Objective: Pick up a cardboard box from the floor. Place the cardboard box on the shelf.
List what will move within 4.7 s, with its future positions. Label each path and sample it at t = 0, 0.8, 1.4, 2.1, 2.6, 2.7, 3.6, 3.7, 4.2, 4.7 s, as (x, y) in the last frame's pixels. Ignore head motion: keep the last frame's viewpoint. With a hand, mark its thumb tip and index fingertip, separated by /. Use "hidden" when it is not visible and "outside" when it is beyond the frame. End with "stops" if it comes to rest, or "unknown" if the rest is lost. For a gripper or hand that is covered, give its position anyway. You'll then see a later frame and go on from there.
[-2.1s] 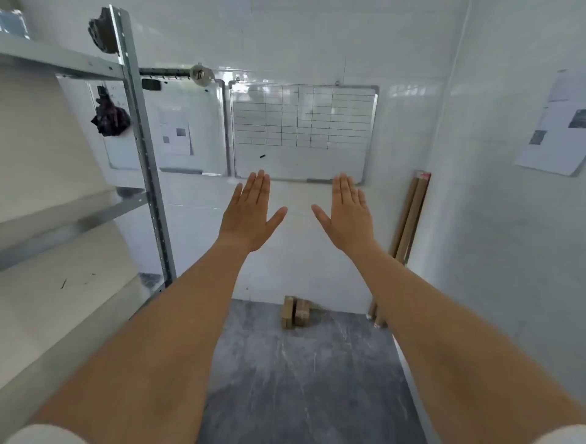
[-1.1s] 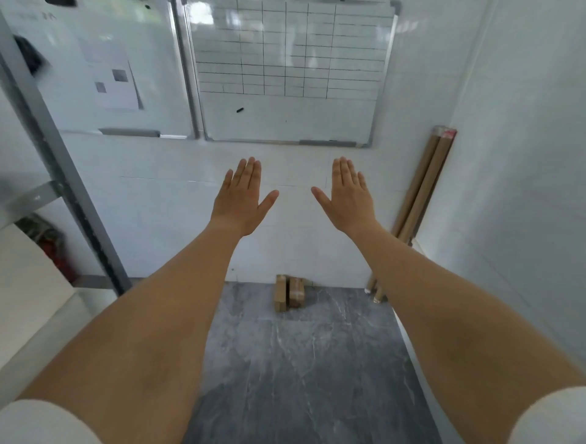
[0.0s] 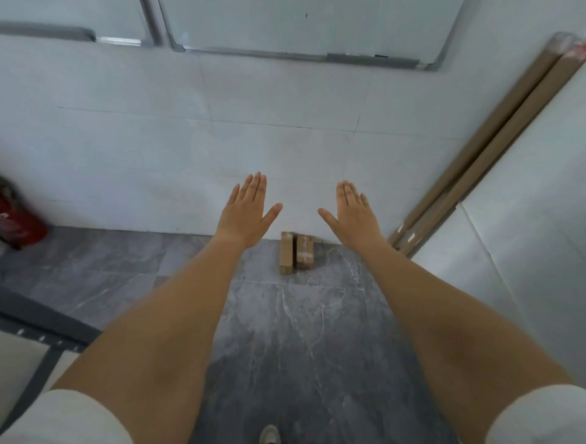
long brown cardboard box with green note: (287, 253) (287, 253) (287, 253) (287, 253) (287, 253) (286, 252) (285, 238) (285, 229) (289, 189) (287, 149)
left hand: (278, 205)/(261, 175) (288, 161)/(274, 150) (283, 170)/(273, 163) (277, 231)/(268, 230) (277, 245)/(275, 246) (277, 245)/(279, 248) (278, 226)/(279, 231) (278, 218)/(279, 223) (279, 174)/(280, 181) (278, 132)/(278, 139)
right hand: (322, 208)/(343, 182) (311, 172)/(323, 161) (306, 179)/(316, 172) (297, 237)/(301, 236) (291, 248)/(292, 248) (291, 246)/(290, 248) (292, 230)/(284, 236) (293, 220)/(285, 227) (297, 179)/(287, 188) (299, 138)/(288, 149)

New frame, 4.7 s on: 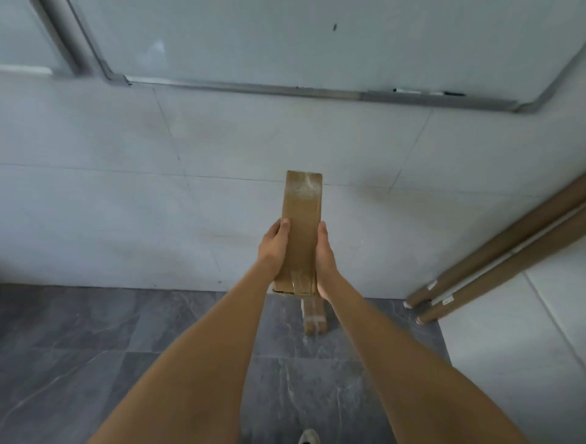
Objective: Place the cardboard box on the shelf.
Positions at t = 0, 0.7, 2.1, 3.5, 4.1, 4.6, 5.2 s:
long brown cardboard box with green note: (299, 233) (304, 92) outside outside outside outside outside
left hand: (286, 218)/(285, 220) (289, 35)/(289, 66) outside outside outside unknown
right hand: (319, 223)/(300, 230) (343, 55)/(298, 89) outside outside outside unknown

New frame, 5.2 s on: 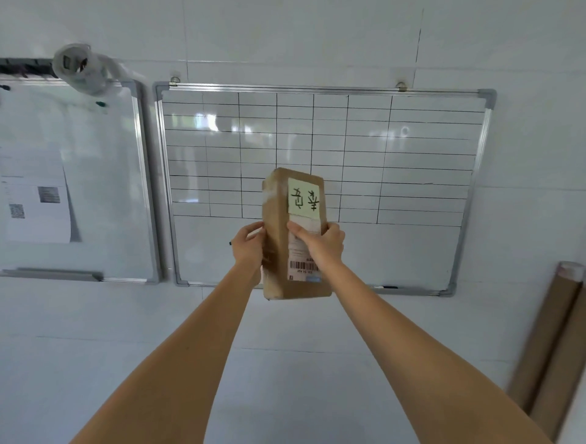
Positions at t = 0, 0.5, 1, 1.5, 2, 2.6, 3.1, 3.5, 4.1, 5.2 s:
long brown cardboard box with green note: (296, 234) (293, 234) (294, 249) (301, 248) (303, 234) (286, 248) (288, 234) (292, 220) (310, 220) (300, 225)
left hand: (262, 231)/(264, 225) (281, 219)/(270, 225) (281, 226)/(287, 238) (279, 244)/(279, 258) (260, 230)/(254, 243) (239, 232)/(233, 246) (256, 226)/(245, 241) (290, 225)/(285, 237) (286, 222)/(287, 228) (273, 213)/(276, 226)
right hand: (285, 218)/(315, 226) (312, 220)/(319, 225) (313, 219)/(312, 228) (330, 213)/(329, 226) (334, 224)/(337, 246) (325, 243)/(328, 253) (322, 230)/(324, 237) (316, 231)/(332, 248) (336, 207)/(325, 219) (324, 221)/(317, 228)

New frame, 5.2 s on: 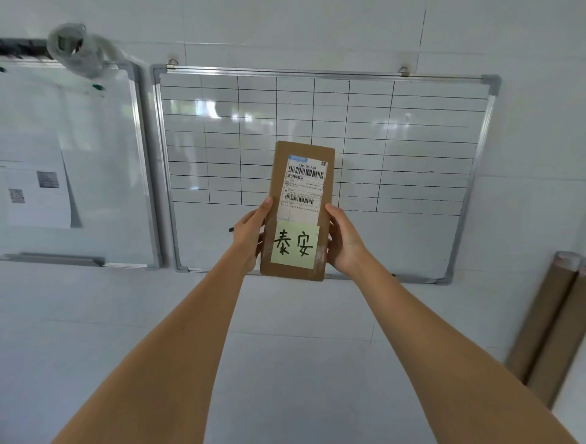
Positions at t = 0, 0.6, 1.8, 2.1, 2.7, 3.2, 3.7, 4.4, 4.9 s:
long brown cardboard box with green note: (299, 211) (221, 232) outside outside hidden hidden hidden hidden hidden
left hand: (272, 199)/(275, 212) (189, 216)/(199, 228) outside outside unknown
right hand: (323, 207)/(316, 215) (248, 219)/(237, 232) (43, 292)/(0, 327) outside unknown

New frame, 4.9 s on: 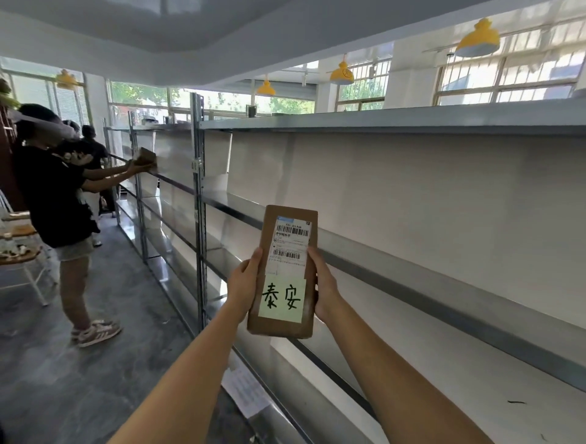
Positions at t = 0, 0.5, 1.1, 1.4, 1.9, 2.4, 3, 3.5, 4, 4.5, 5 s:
long brown cardboard box with green note: (284, 272) (267, 254) (239, 232) (220, 224) (210, 219) (200, 214) (178, 209) (188, 193) (187, 190) (179, 190) (181, 197)
left hand: (258, 251)/(268, 268) (246, 234)/(251, 248) (220, 216)/(223, 229) (200, 210)/(206, 223) (193, 203)/(199, 219) (184, 200)/(190, 214) (165, 197)/(171, 209) (175, 184)/(182, 194) (182, 182)/(189, 194) (184, 185)/(188, 193) (190, 190)/(191, 200)
right hand: (304, 249)/(294, 261) (284, 234)/(277, 245) (251, 217)/(246, 225) (230, 209)/(228, 219) (220, 205)/(218, 214) (209, 201)/(208, 209) (186, 198)/(186, 205) (194, 182)/(196, 190) (196, 181)/(200, 189) (193, 185)/(196, 192) (199, 187)/(214, 191)

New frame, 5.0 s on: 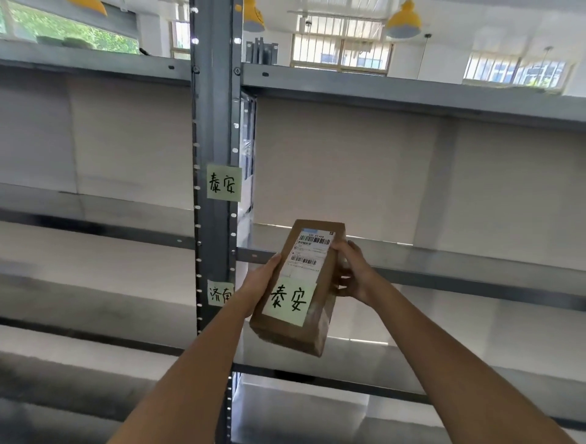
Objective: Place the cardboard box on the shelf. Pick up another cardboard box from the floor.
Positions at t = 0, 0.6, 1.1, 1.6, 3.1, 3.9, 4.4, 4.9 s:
long brown cardboard box with green note: (299, 285) (318, 248) (308, 238) (311, 232) (310, 230) hidden hidden hidden
left hand: (279, 254)/(287, 276) (271, 245)/(261, 251) (263, 217)/(264, 225) (267, 214)/(270, 224) (518, 298)/(503, 253) unknown
right hand: (328, 244)/(339, 243) (352, 230)/(378, 253) (357, 227)/(357, 243) (353, 224)/(355, 243) (556, 305)/outside unknown

